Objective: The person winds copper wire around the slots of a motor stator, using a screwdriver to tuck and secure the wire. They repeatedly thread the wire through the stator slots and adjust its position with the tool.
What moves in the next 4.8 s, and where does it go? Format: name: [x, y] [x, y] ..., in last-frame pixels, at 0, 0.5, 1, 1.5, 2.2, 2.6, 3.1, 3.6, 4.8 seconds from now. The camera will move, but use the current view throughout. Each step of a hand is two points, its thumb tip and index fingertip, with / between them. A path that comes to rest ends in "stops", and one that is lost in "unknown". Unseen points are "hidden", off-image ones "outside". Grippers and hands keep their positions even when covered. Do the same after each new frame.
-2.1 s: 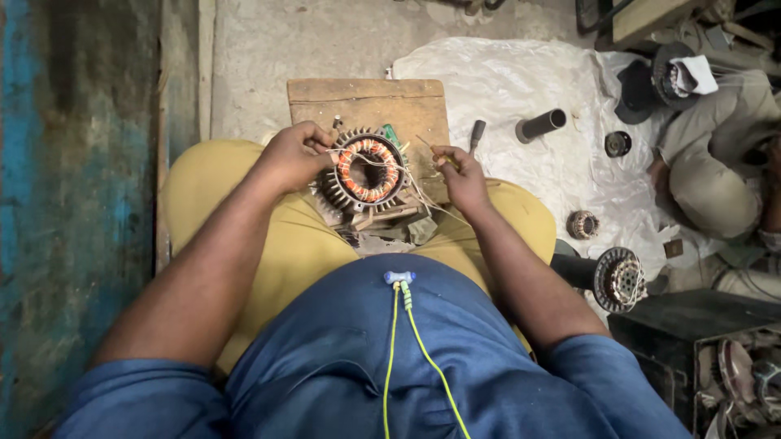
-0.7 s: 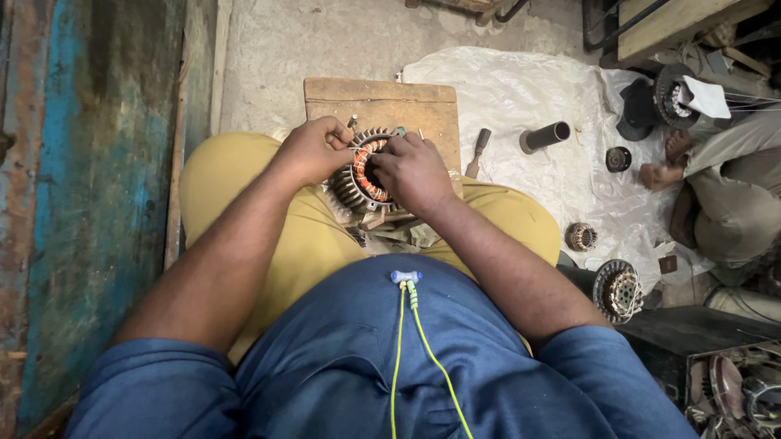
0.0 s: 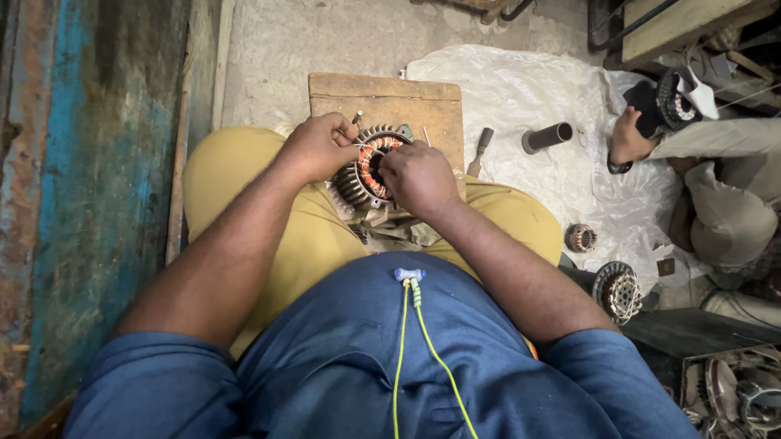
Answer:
white lacing thread with thin wire needle: [362, 146] [364, 146] [362, 144] hidden hidden hidden [363, 131] [363, 143] [427, 195]
left hand: [355, 156]/[350, 140] [356, 155]/[349, 139] [352, 143]/[346, 133] [359, 161]/[353, 149] [355, 148]/[357, 137] [371, 141]/[367, 134] [353, 118]/[351, 108] [337, 124]/[331, 115] [326, 112]/[322, 106]
right hand: [383, 173]/[387, 170] [380, 172]/[388, 174] [379, 168]/[378, 165] [377, 164]/[380, 163] [380, 167]/[383, 163] [379, 166]/[383, 162] [377, 165]/[383, 161] [383, 163]/[381, 159] [488, 229]/[488, 212]

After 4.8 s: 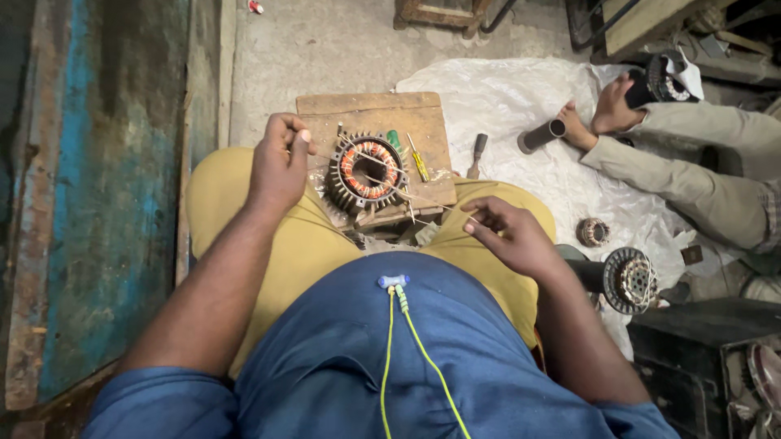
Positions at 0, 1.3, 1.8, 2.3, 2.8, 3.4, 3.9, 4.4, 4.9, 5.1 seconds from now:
white lacing thread with thin wire needle: [409, 199] [422, 183] [388, 164] [381, 165] [335, 146] [336, 146] [337, 143] [331, 143] [331, 156] [331, 156]
right hand: [473, 224]/[471, 208] [469, 204]/[468, 200] [483, 220]/[481, 215] [415, 203]/[412, 188] [354, 156]/[352, 139] [351, 156]/[357, 151] [351, 148]/[347, 130] [343, 148]/[342, 143] [344, 163]/[345, 156] [345, 169]/[340, 161]

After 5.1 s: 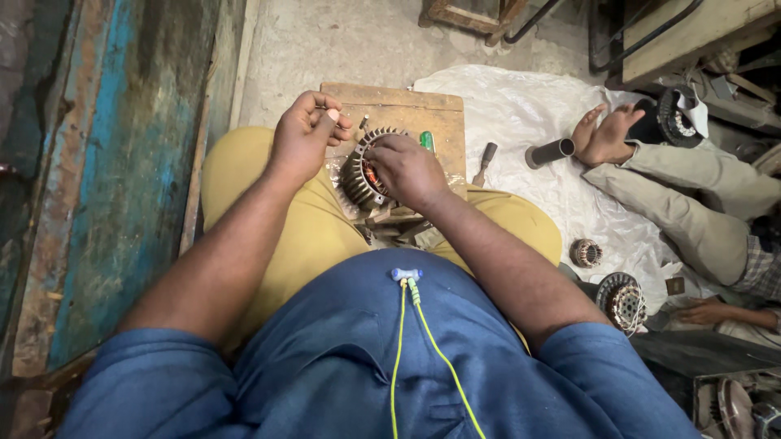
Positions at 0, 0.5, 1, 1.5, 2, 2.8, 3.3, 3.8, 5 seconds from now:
white lacing thread with thin wire needle: [360, 146] [364, 145] [367, 145] [370, 144] [385, 156] [383, 156] [385, 156] [370, 155] [374, 151]
left hand: [335, 113]/[336, 109] [368, 137]/[371, 128] [368, 159]/[356, 124] [375, 160]/[363, 131] [374, 159]/[366, 130] [369, 157]/[370, 147] [371, 144]/[366, 139] [365, 134]/[366, 135] [374, 136]/[372, 135]
right hand: [373, 162]/[369, 153] [374, 152]/[377, 140] [374, 144]/[381, 141] [374, 143]/[382, 138] [393, 139]/[402, 134] [399, 159]/[397, 153] [404, 149]/[401, 147] [377, 168]/[384, 161] [388, 174]/[380, 172]

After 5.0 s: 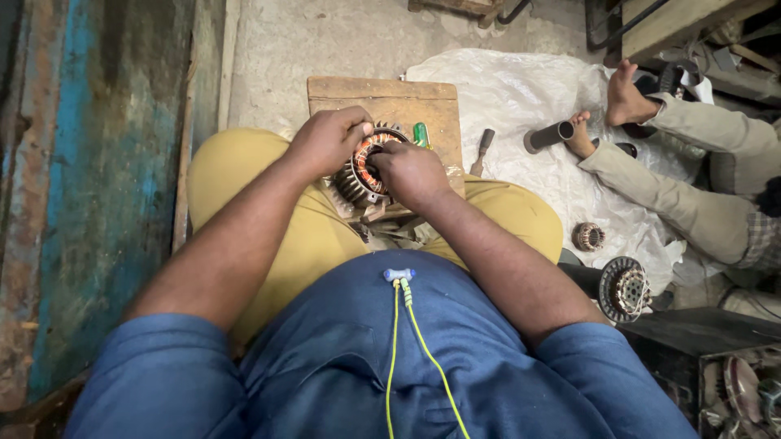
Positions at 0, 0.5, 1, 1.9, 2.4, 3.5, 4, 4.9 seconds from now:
white lacing thread with thin wire needle: [367, 145] [367, 144] [367, 143] [370, 144] [371, 144] [394, 141] stops
left hand: [367, 129]/[365, 128] [370, 129]/[367, 124] [368, 129]/[367, 128] [371, 128]/[367, 126] [369, 126]/[366, 124] [361, 105]/[361, 115] [367, 107]/[364, 112] [354, 102]/[353, 107]
right hand: [383, 169]/[375, 166] [385, 175]/[379, 169] [387, 167]/[376, 157] [386, 168]/[376, 157] [385, 171]/[372, 162] [448, 137]/[447, 125] [440, 143]/[439, 133] [447, 147]/[449, 139]

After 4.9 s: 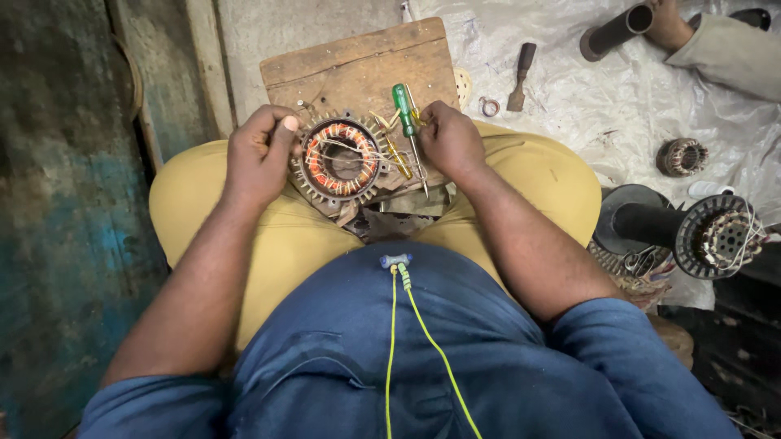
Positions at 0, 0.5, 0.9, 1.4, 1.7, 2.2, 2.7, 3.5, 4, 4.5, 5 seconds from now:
white lacing thread with thin wire needle: [342, 146] [339, 144] [330, 153] [335, 172] [337, 179] [328, 182] [327, 181] [333, 168] [331, 161] stops
small yellow screwdriver: [416, 115] [417, 120] [437, 96] [377, 123] [345, 141] [313, 151] [306, 141] [362, 152] [356, 164] [354, 167] [336, 171]
left hand: [292, 120]/[296, 124] [278, 114]/[287, 118] [264, 153]/[274, 152] [272, 150]/[283, 152] [277, 150]/[288, 153] [276, 150]/[288, 152] [275, 151]/[285, 153] [275, 146]/[284, 149] [274, 138]/[284, 143] [276, 136]/[286, 141] [280, 134]/[288, 138]
right hand: [427, 124]/[429, 114] [422, 142]/[433, 124] [437, 113]/[444, 96] [382, 127]/[381, 112] [341, 143]/[335, 130] [297, 158]/[290, 133] [288, 150]/[287, 132] [343, 149]/[344, 137] [355, 170]/[356, 159] [356, 175]/[355, 166] [354, 178]/[337, 162]

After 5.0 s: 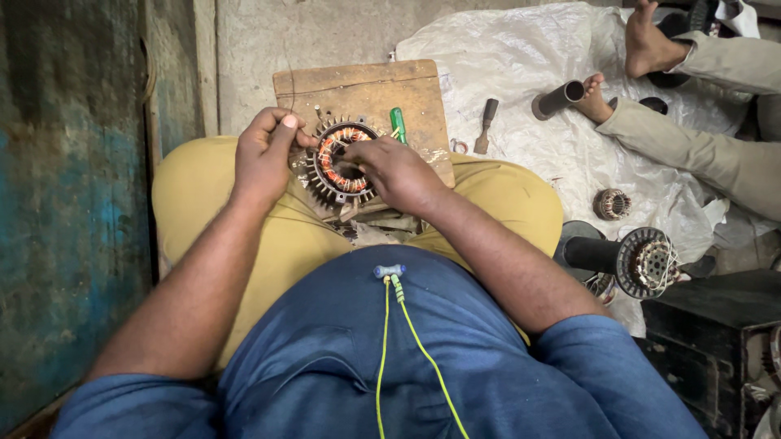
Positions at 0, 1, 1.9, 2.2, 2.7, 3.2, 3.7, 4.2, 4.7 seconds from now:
white lacing thread with thin wire needle: [338, 149] [335, 148] [302, 148] [307, 151] [311, 152] [300, 146] [302, 151] [297, 155] [318, 155]
small yellow screwdriver: [345, 162] [341, 163] [434, 141] [391, 154] [362, 168] stops
left hand: [294, 119]/[301, 125] [307, 102]/[312, 107] [174, 80]/[183, 84] [207, 86]/[213, 90] [221, 88]/[225, 91] [216, 93]/[223, 96] [204, 94]/[212, 97] [194, 95]/[202, 97] [234, 110]/[238, 106]
right hand: [364, 171]/[350, 153] [367, 173]/[348, 159] [443, 143]/[440, 129] [432, 166]/[424, 148] [388, 154]/[392, 137] [366, 155]/[368, 136] [354, 158]/[358, 142] [365, 167]/[362, 144] [373, 146]/[373, 124]

